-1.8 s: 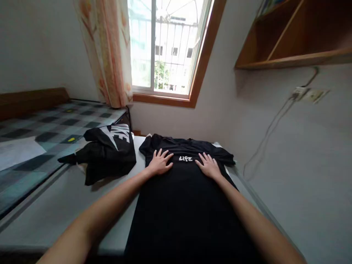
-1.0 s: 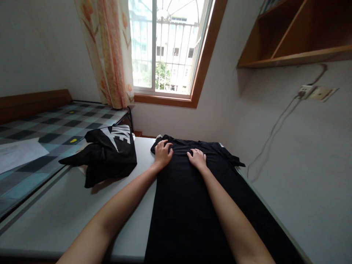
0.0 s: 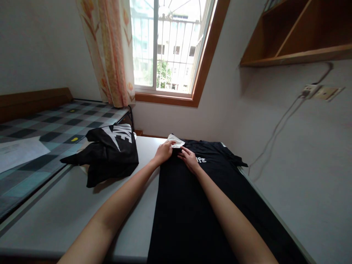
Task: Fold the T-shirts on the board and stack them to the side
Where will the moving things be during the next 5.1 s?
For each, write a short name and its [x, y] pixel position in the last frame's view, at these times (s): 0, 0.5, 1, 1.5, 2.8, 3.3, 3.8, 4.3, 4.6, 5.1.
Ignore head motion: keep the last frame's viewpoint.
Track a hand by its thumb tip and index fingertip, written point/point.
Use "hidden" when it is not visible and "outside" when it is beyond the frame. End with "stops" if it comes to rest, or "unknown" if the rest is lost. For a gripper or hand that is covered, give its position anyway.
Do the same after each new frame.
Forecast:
white T-shirt: [175, 141] [175, 142] [169, 141] [163, 145] [155, 148] [155, 148] hidden hidden hidden hidden
left hand: [171, 148]/[177, 144] [175, 155]/[175, 149] [161, 141]/[159, 139] [167, 151]/[164, 144] [171, 138]/[171, 143] [158, 141]/[160, 135] [167, 146]/[169, 144] [156, 144]/[156, 145] [154, 146]/[155, 146] [155, 143]/[157, 141]
right hand: [181, 150]/[180, 147] [180, 152]/[180, 143] [181, 151]/[182, 144] [180, 152]/[181, 145] [176, 154]/[180, 141] [184, 147]/[180, 144] [179, 151]/[177, 149] [178, 158]/[181, 152] stops

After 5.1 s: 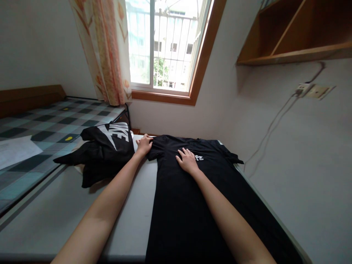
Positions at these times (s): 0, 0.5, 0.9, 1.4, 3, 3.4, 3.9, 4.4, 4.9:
left hand: [152, 142]/[154, 140] [152, 142]/[153, 140] [174, 153]/[174, 146] [171, 154]/[168, 147] [171, 157]/[169, 149] unknown

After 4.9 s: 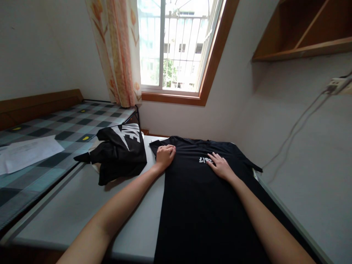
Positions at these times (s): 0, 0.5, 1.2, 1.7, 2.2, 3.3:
left hand: [176, 150]/[175, 151] [167, 149]/[166, 155] [168, 149]/[167, 156] [168, 149]/[167, 156] [168, 147]/[167, 153] [134, 136]/[136, 136]

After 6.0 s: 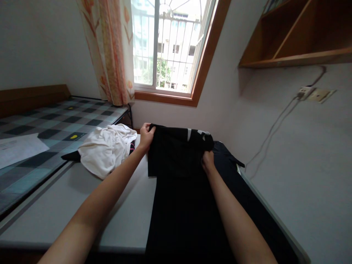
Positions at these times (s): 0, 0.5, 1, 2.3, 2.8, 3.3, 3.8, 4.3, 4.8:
black Nike T-shirt: [177, 153] [171, 146] [166, 145] [164, 151] [164, 156] [159, 154] [160, 159] [158, 163] [157, 159]
left hand: [156, 127]/[154, 126] [150, 123]/[151, 126] [134, 115]/[138, 116] [158, 130]/[154, 129] [160, 146]/[159, 141] [141, 131]/[143, 123] [157, 150]/[156, 142] [156, 149]/[156, 140] [154, 142]/[153, 142]
right hand: [203, 143]/[199, 144] [195, 151]/[195, 143] [199, 151]/[201, 149] [185, 156]/[184, 150] [184, 158]/[182, 151] [189, 157]/[189, 155] [185, 159]/[182, 156] [175, 153]/[173, 154] [175, 154]/[180, 156]

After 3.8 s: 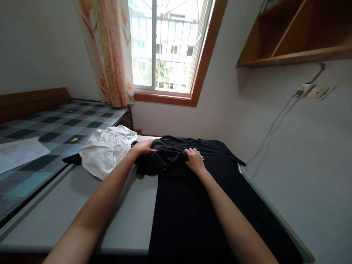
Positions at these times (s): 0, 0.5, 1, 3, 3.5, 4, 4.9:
black Nike T-shirt: [161, 159] [158, 164] [158, 160] [165, 137] [193, 126] [213, 188] [197, 197]
left hand: [157, 150]/[156, 143] [156, 149]/[157, 141] [155, 143]/[154, 142] [125, 117]/[129, 113] [162, 101]/[162, 90] [174, 106]/[174, 109] [165, 143]/[168, 139]
right hand: [186, 159]/[182, 156] [175, 154]/[174, 155] [176, 154]/[181, 156] [194, 132]/[194, 127] [246, 96]/[251, 98] [269, 119]/[265, 116] unknown

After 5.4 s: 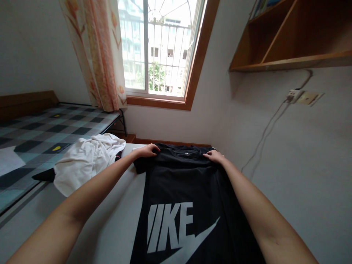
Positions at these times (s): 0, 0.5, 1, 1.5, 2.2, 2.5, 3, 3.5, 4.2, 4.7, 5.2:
black Nike T-shirt: [186, 209] [186, 208] [185, 196] [183, 204] [184, 210] [184, 212] [184, 211] [187, 211] stops
left hand: [155, 155]/[160, 152] [149, 153]/[161, 146] [147, 135]/[157, 129] [147, 147]/[142, 147] [153, 156]/[152, 152] [153, 158]/[153, 155] [153, 158]/[154, 156] [153, 158]/[154, 156] [153, 158]/[154, 156] [155, 166]/[156, 166] [144, 209]/[159, 201]
right hand: [203, 154]/[205, 154] [212, 147]/[212, 147] [209, 129]/[211, 127] [194, 150]/[196, 147] [220, 159]/[223, 163] [220, 161]/[220, 159] [217, 150]/[215, 152] unknown

